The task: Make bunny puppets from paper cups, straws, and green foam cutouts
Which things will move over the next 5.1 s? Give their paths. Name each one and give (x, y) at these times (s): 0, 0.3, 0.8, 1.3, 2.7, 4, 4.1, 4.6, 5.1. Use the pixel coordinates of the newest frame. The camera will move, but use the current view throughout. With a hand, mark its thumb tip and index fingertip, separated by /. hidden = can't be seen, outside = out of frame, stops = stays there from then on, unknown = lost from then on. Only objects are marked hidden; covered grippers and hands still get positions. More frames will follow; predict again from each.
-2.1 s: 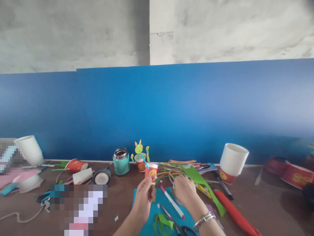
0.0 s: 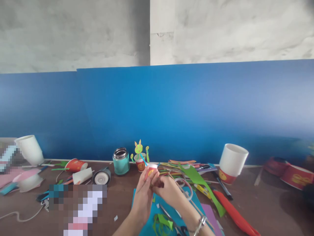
red paper cup bunny puppet with blue straws: (152, 170) (152, 170) (152, 170) (152, 170) (152, 170) (152, 170) (151, 174) (149, 175) (166, 193)
small green foam bunny ear: hidden hidden (157, 183) (155, 183) (156, 183) (158, 181) (160, 176) (167, 169) (180, 159)
left hand: (151, 175)/(149, 167) (151, 175)/(149, 166) (157, 180)/(156, 187) (153, 179)/(153, 184) (155, 180)/(155, 189) (158, 186)/(155, 188) (154, 181)/(148, 176) (148, 180)/(139, 171) (166, 207)/(162, 184)
right hand: (154, 187)/(156, 191) (153, 193)/(157, 194) (158, 186)/(160, 189) (161, 182)/(158, 187) (162, 184)/(161, 191) (164, 183)/(161, 186) (165, 178)/(163, 180) (169, 172)/(168, 173) (182, 159)/(182, 158)

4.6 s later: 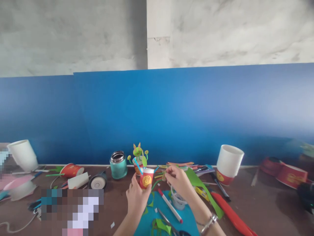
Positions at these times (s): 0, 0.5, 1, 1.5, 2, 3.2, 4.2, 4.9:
red paper cup bunny puppet with blue straws: (146, 178) (163, 196) (165, 200) (165, 200) (166, 201) (152, 184) (154, 191) (148, 189)
small green foam bunny ear: (164, 172) (177, 161) (174, 165) (175, 165) (175, 166) (152, 153) (154, 158) (147, 158)
left hand: (146, 183)/(136, 174) (164, 211)/(160, 187) (162, 216)/(162, 187) (163, 217)/(163, 192) (165, 220)/(167, 192) (156, 189)/(148, 173) (143, 179)/(150, 170) (148, 169)/(148, 166)
right hand: (167, 175)/(166, 176) (180, 161)/(179, 160) (176, 165)/(176, 166) (175, 165)/(176, 166) (172, 169)/(173, 163) (159, 175)/(156, 172) (158, 171)/(159, 181) (153, 170)/(150, 174)

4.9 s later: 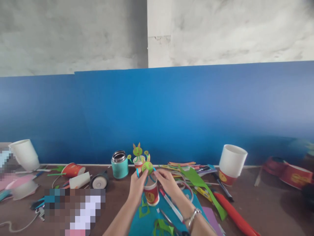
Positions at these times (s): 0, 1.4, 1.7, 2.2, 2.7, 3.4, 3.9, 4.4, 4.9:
red paper cup bunny puppet with blue straws: (151, 189) (144, 185) (151, 194) stops
white tape roll: (184, 191) (184, 191) (184, 191) (184, 191) (182, 193) (176, 201) (178, 201) (175, 203) (173, 205)
left hand: (150, 169)/(150, 166) (148, 178)/(134, 168) (149, 203)/(149, 195) outside outside (162, 212)/(166, 193) (165, 219)/(174, 209) (166, 217)/(169, 208) (167, 216)/(167, 218)
right hand: (155, 170)/(152, 174) (186, 187)/(182, 181) (190, 207)/(182, 203) (180, 220)/(173, 217) (190, 204)/(181, 199) (176, 213)/(168, 208) (174, 211)/(170, 216) (172, 215)/(167, 218) (171, 217)/(168, 224)

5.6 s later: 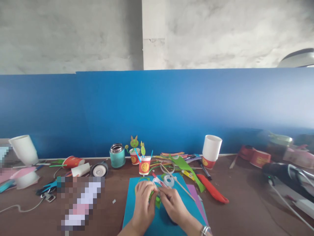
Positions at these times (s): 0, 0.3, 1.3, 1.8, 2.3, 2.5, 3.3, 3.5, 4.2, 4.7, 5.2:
white tape roll: (159, 186) (175, 174) (172, 176) stops
small green foam circle: (145, 215) (145, 215) (145, 215) (146, 211) (144, 216) (144, 217) (154, 197) (154, 197) (156, 194) (157, 198) (157, 196)
left hand: (156, 192)/(158, 195) (144, 179)/(145, 182) (149, 189)/(151, 187) (139, 212)/(143, 206) (140, 219)/(142, 210) (141, 219)/(146, 208) (153, 200)/(152, 191) (153, 201)/(152, 191) (156, 199)/(154, 191) (157, 191)/(153, 202) (158, 195)/(152, 201)
right hand: (159, 190)/(158, 201) (170, 179)/(167, 182) (160, 194)/(159, 198) (160, 195)/(159, 197) (160, 197)/(159, 199) (159, 197)/(159, 200) (157, 200)/(157, 205) (157, 200)/(157, 204) (157, 200)/(158, 202) (157, 196)/(159, 203) (159, 191)/(158, 197)

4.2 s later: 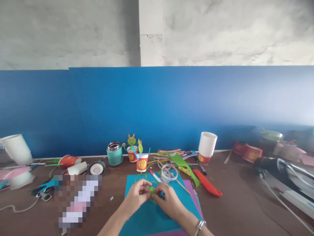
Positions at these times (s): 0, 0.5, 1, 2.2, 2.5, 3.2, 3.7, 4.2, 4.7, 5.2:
red paper cup bunny puppet with blue straws: (142, 163) (142, 163) (142, 163) (142, 163) (142, 163) (142, 163) (142, 163) (142, 163) (142, 161) (147, 180)
small green foam circle: (152, 190) (153, 194) (153, 192) (154, 192) (154, 192) (153, 191) (157, 185) (160, 181) (164, 175) (166, 161)
small green foam bunny ear: (141, 142) (141, 142) (141, 142) (141, 142) (141, 142) (141, 142) (141, 142) (141, 142) (142, 140) (150, 150)
left hand: (153, 195)/(152, 188) (154, 187)/(150, 198) (155, 191)/(149, 197) (152, 191)/(153, 198) (151, 193)/(153, 198) (152, 193)/(153, 199) (151, 189)/(152, 196) (155, 186)/(154, 192) (146, 163)/(140, 159) (152, 187)/(146, 177)
right hand: (154, 196)/(155, 198) (154, 192)/(156, 199) (156, 187)/(156, 193) (156, 190)/(154, 195) (156, 191)/(154, 196) (156, 191)/(155, 197) (167, 181)/(167, 189) (158, 188)/(156, 190) (165, 177)/(164, 172) (168, 161)/(164, 156)

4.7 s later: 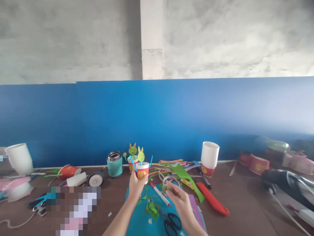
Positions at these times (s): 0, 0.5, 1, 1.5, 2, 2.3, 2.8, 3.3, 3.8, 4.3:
red paper cup bunny puppet with blue straws: (142, 172) (147, 194) (148, 197) stops
small green foam circle: (165, 188) (167, 173) (163, 175) (162, 176) (162, 177) (162, 176) (161, 176) (160, 175) (160, 176) (163, 176)
small green foam bunny ear: (142, 149) (151, 161) (152, 163) (152, 163) (153, 163) (153, 164) (153, 165) (152, 163) stops
left hand: (146, 174)/(140, 169) (152, 201)/(146, 190) (152, 202)/(148, 192) (153, 200)/(149, 194) (151, 202)/(148, 192) (152, 202)/(148, 193) (152, 203)/(149, 192) (151, 203)/(149, 190) stops
right hand: (166, 190)/(165, 185) (169, 172)/(164, 167) (167, 175)/(162, 176) (167, 175)/(160, 173) (166, 175)/(161, 173) (165, 176)/(161, 175) (162, 176)/(159, 172) (162, 174)/(161, 167) (160, 173)/(159, 181) (164, 169)/(163, 179)

